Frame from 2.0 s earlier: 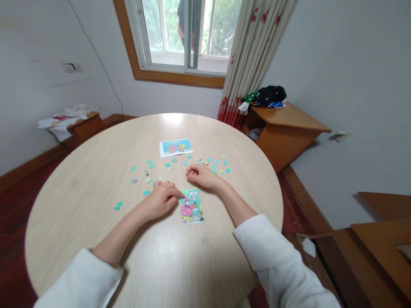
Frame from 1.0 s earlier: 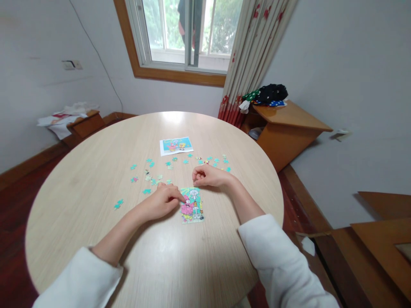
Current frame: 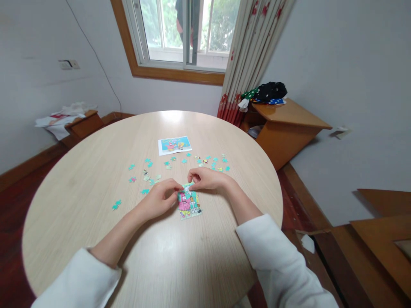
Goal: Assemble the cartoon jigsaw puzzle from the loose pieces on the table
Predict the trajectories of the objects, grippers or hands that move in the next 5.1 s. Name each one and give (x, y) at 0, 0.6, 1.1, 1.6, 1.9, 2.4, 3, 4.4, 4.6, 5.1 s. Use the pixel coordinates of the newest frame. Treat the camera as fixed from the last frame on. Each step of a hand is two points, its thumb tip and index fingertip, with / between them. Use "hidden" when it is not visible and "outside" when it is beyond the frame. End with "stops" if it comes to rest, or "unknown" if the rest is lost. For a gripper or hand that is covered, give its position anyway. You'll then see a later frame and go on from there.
left hand: (177, 192)/(184, 193) (195, 213)/(195, 191) (193, 206)/(192, 188) (180, 190)/(184, 182) (161, 176)/(162, 179) (163, 177)/(162, 181) (174, 183)/(177, 186) (183, 193)/(186, 184) (176, 188)/(179, 180) (175, 187)/(177, 180)
right hand: (190, 190)/(191, 184) (192, 174)/(195, 174) (193, 170)/(196, 170) (215, 154)/(217, 156) (215, 158)/(216, 160) (213, 160)/(215, 162) (212, 160)/(213, 161) (209, 164)/(204, 162) stops

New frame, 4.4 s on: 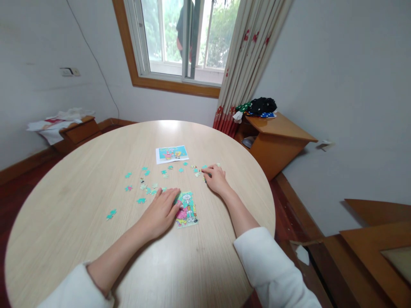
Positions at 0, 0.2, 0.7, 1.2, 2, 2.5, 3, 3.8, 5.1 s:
left hand: (179, 203)/(182, 193) (173, 197)/(176, 189) (171, 195)/(173, 189) (185, 215)/(189, 198) (187, 225)/(188, 199) (183, 213)/(186, 201) (184, 214)/(186, 201) (183, 219)/(186, 200) (179, 215)/(182, 199)

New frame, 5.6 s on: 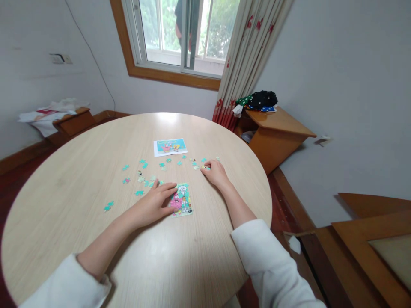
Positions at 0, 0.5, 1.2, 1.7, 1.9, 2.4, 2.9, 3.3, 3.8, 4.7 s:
partly assembled cartoon puzzle: (181, 199) (181, 199) (181, 197) (177, 193) stops
yellow and black puzzle piece: (204, 168) (204, 168) (201, 164) (197, 166) (195, 171) (190, 179) (190, 187) (188, 191) (189, 194) (189, 194)
right hand: (203, 169)/(204, 167) (203, 169)/(204, 168) (201, 163)/(199, 163) (196, 164)/(196, 164) (192, 168)/(194, 168) (188, 178)/(190, 178) (187, 186)/(186, 188) (186, 190)/(188, 190) (186, 193)/(189, 192) (189, 195)/(191, 194)

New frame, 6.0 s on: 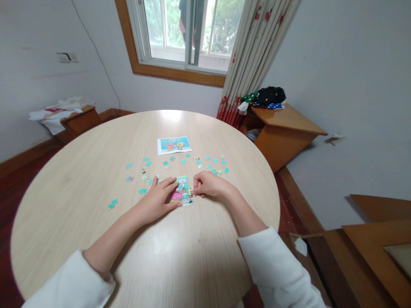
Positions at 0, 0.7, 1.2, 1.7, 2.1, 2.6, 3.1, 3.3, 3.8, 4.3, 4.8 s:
left hand: (182, 201)/(182, 185) (181, 202)/(182, 185) (181, 201)/(182, 186) (180, 201)/(182, 185) (180, 196)/(182, 186) (177, 191)/(178, 185) (177, 192)/(179, 187) (176, 192)/(179, 187) (170, 187)/(173, 185) stops
right hand: (192, 195)/(197, 192) (193, 194)/(199, 191) (193, 194)/(199, 191) (194, 171)/(202, 173) (205, 160)/(211, 164) (214, 162)/(211, 163) (216, 164)/(211, 164) (212, 164)/(206, 164) (200, 168)/(196, 168) (202, 168)/(198, 169) (198, 166)/(195, 159)

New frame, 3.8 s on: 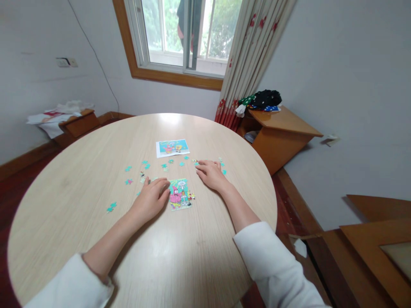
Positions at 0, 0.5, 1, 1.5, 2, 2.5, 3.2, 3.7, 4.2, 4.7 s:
yellow and teal puzzle piece: (195, 161) (195, 161) (196, 160) (196, 165) (196, 171) (195, 171) (194, 172) (192, 176) (191, 189) (191, 191)
right hand: (198, 170)/(194, 170) (200, 170)/(196, 171) (196, 168)/(193, 161) (196, 169)/(195, 165) (197, 171)/(197, 171) (197, 173)/(192, 168) (194, 174)/(192, 172) (190, 177)/(189, 176) (188, 189)/(190, 186) (188, 191)/(189, 189)

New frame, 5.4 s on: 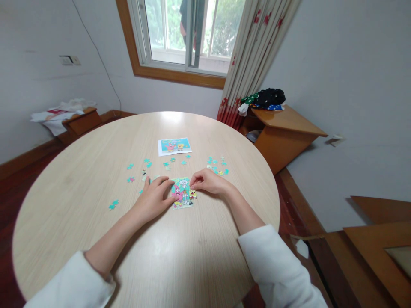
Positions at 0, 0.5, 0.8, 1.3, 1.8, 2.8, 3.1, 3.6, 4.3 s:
left hand: (178, 194)/(175, 185) (177, 194)/(175, 185) (177, 194)/(175, 185) (177, 195)/(175, 185) (177, 193)/(175, 185) (162, 182)/(163, 179) (161, 183)/(166, 183) (155, 181)/(161, 182) (189, 207)/(192, 192)
right hand: (191, 189)/(191, 189) (191, 189)/(191, 189) (191, 190)/(191, 189) (192, 193)/(194, 187) (192, 190)/(196, 186) (191, 186)/(196, 183) (192, 176)/(198, 175) (205, 158)/(211, 161) (214, 165)/(212, 165)

